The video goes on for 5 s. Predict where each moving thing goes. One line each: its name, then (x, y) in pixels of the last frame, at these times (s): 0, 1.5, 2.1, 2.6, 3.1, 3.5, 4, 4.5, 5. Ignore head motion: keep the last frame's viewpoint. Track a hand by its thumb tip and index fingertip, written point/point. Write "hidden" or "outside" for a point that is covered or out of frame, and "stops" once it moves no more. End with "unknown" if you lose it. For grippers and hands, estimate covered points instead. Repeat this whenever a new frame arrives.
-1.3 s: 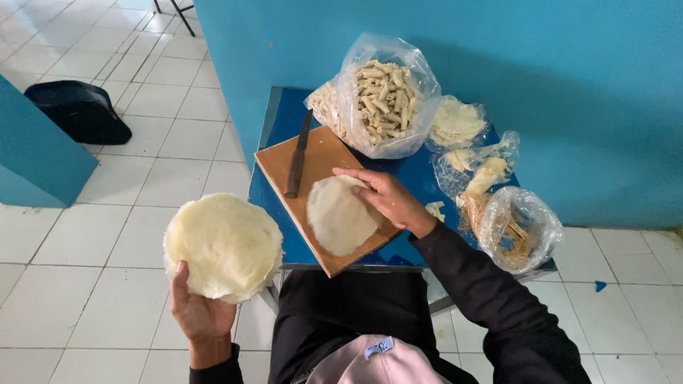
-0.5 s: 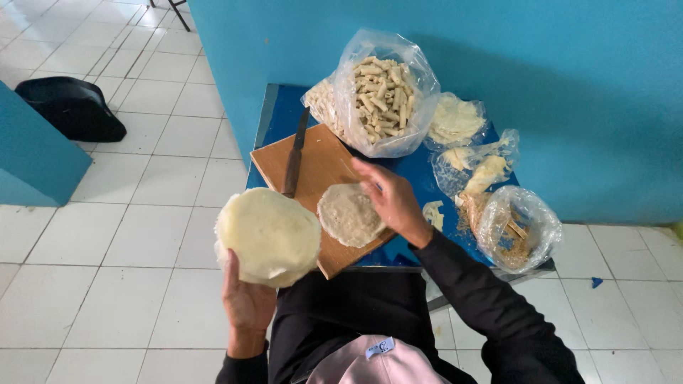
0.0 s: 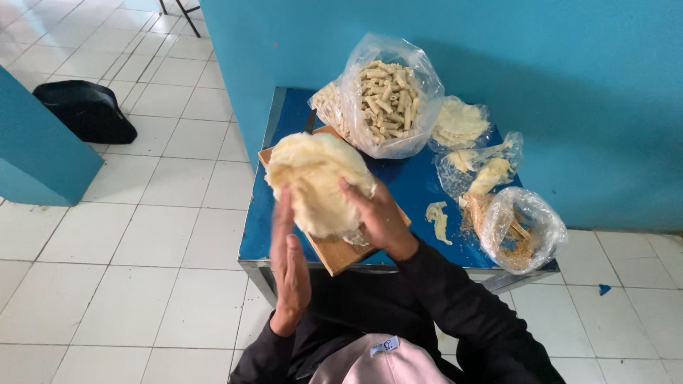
thick stack of round pastry wrappers: (319, 183) (343, 249) (303, 296) (255, 269) (258, 271) (261, 276) (298, 255) (406, 257) (415, 268)
thin round pastry wrapper: hidden hidden (382, 281) (405, 259) (418, 205) (355, 209) stops
left hand: (289, 243)/(283, 195) (330, 283)/(339, 255) (268, 289)/(285, 276) (215, 279)/(230, 258) (221, 281)/(236, 261) (218, 289)/(238, 267) (239, 273)/(275, 248) (394, 266)/(399, 237) (415, 284)/(409, 251)
right hand: (341, 184)/(329, 169) (374, 241)/(356, 232) (415, 260)/(394, 260) (434, 244)/(423, 243) (437, 208)/(426, 201) (355, 242)/(340, 219) (342, 279)/(336, 240) (412, 280)/(412, 271) (426, 289)/(421, 287)

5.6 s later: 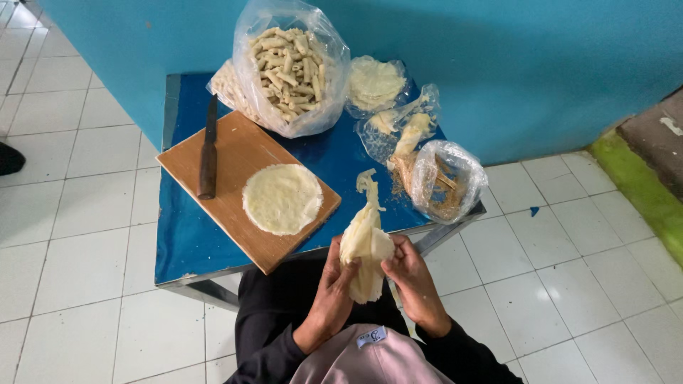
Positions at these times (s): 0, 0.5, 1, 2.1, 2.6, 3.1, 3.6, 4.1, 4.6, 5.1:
thick stack of round pastry wrappers: (362, 252) (335, 263) (230, 284) (184, 254) stops
thin round pastry wrapper: hidden (365, 268) (338, 235) (373, 161) (295, 134) (285, 194) stops
thin stack of round pastry wrappers: hidden hidden hidden (318, 220) (318, 222) (345, 289) (329, 278) (335, 284) (333, 278) (346, 279)
left hand: (357, 258)/(358, 234) (314, 270)/(311, 237) (194, 298)/(191, 262) (192, 271)/(139, 270) (320, 250)/(323, 256) (333, 291)/(340, 280) (322, 278)/(329, 272) (331, 278)/(340, 277) (330, 287)/(339, 272) (329, 277)/(335, 266)
right hand: (389, 256)/(382, 244) (392, 255)/(378, 247) (389, 202)/(373, 199) (401, 137)/(390, 130) (305, 151)/(291, 142) (292, 223)/(274, 215) (324, 257)/(322, 243) (351, 272)/(345, 276) (347, 272)/(341, 264) (371, 265)/(366, 263)

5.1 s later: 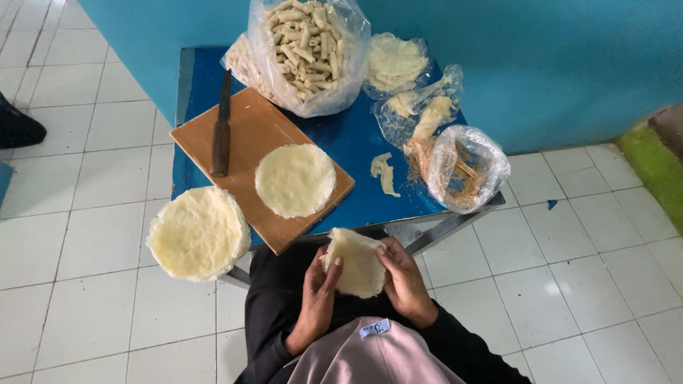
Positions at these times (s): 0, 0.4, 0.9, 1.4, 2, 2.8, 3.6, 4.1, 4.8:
thin stack of round pastry wrappers: (355, 263) (349, 265) (289, 278) (195, 282) (191, 265) (281, 278) (343, 274) (340, 270) (222, 273)
thin round pastry wrapper: hidden hidden (370, 248) (369, 110) (296, 179) stops
left hand: (339, 261)/(345, 251) (330, 266)/(336, 267) (236, 275)/(245, 254) (149, 306)/(152, 280) (152, 293)/(155, 269) (256, 287)/(265, 279) (329, 263)/(328, 265) (313, 266)/(316, 259) (166, 291)/(166, 279)
right hand: (381, 251)/(376, 249) (377, 255)/(358, 250) (413, 236)/(394, 233) (386, 106)/(370, 98) (307, 215)/(286, 198) (324, 163)/(331, 159) (369, 254)/(364, 254) (369, 254)/(350, 246) (401, 206)/(385, 199)

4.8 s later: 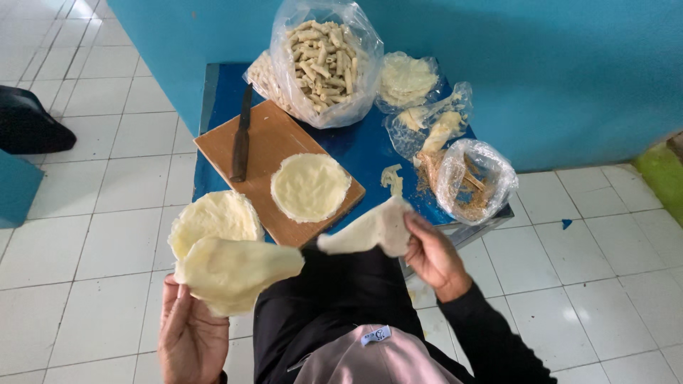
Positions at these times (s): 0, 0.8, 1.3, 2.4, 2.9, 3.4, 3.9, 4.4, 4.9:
thin stack of round pastry wrappers: (235, 273) (236, 278) (347, 262) (352, 267) (352, 276) (349, 274) stops
thin round pastry wrapper: (374, 230) (309, 185) stops
left hand: (182, 288)/(182, 276) (202, 295)/(201, 290) (352, 295)/(351, 287) (343, 271)/(337, 270) (355, 270)/(357, 269) (325, 258)/(333, 260) (350, 260)/(347, 259) (342, 267)/(332, 258) (326, 259)/(329, 251)
right hand: (410, 216)/(394, 209) (316, 219)/(300, 205) (358, 265)/(351, 263) (386, 254)/(368, 256) (361, 270)/(361, 266) (377, 263)/(360, 255) (376, 258)/(354, 264) (361, 265)/(357, 269) (362, 260)/(346, 252)

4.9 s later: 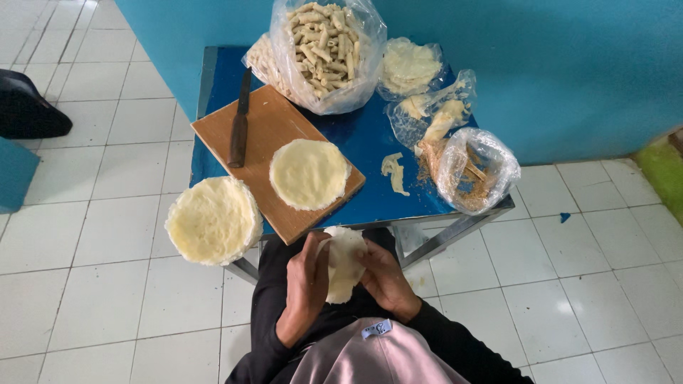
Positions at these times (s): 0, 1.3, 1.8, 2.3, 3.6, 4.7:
thin stack of round pastry wrappers: (343, 263) (278, 226) (272, 206) (181, 193) (275, 175) (312, 174)
thin round pastry wrapper: hidden (346, 247) (353, 233) (384, 203) (321, 177) hidden
left hand: (325, 247)/(328, 239) (298, 216)/(290, 206) (282, 206)/(284, 193) (203, 178)/(199, 177) (267, 151)/(284, 153) (292, 172)/(285, 170)
right hand: (361, 249)/(345, 240) (376, 224)/(361, 228) (381, 213)/(364, 218) (406, 183)/(389, 186) (322, 184)/(309, 159) (326, 150)/(330, 148)

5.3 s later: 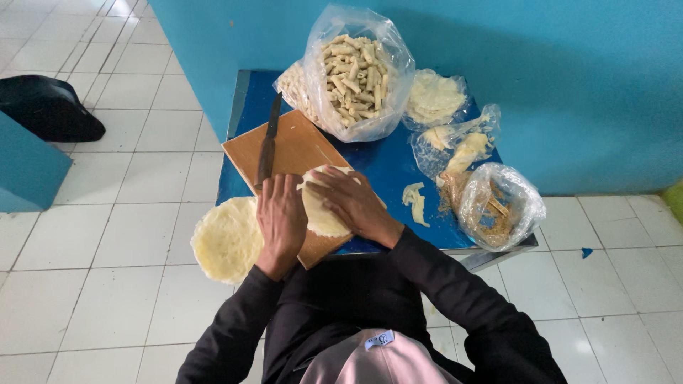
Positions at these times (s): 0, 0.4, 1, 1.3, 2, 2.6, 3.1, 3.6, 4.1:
thick stack of round pastry wrappers: (231, 240) (240, 239) (237, 232) (273, 229) (349, 239) (366, 222) (336, 221) (257, 226) (209, 236)
thin round pastry wrapper: hidden hidden hidden hidden hidden hidden (382, 231) (388, 222) (331, 196)
left hand: (300, 191)/(300, 179) (209, 230)/(188, 228) (223, 243)/(209, 239) (307, 274)/(275, 259) (332, 241)/(336, 224) (344, 230)/(348, 214) (310, 231)/(311, 203) (218, 242)/(232, 215) (158, 265)/(175, 229)
right hand: (321, 205)/(310, 182) (316, 225)/(298, 192) (271, 237)/(262, 217) (297, 254)/(291, 228) (376, 234)/(370, 233) (368, 218)/(374, 209) (401, 212)/(384, 202) (423, 209)/(404, 202) (329, 216)/(317, 199)

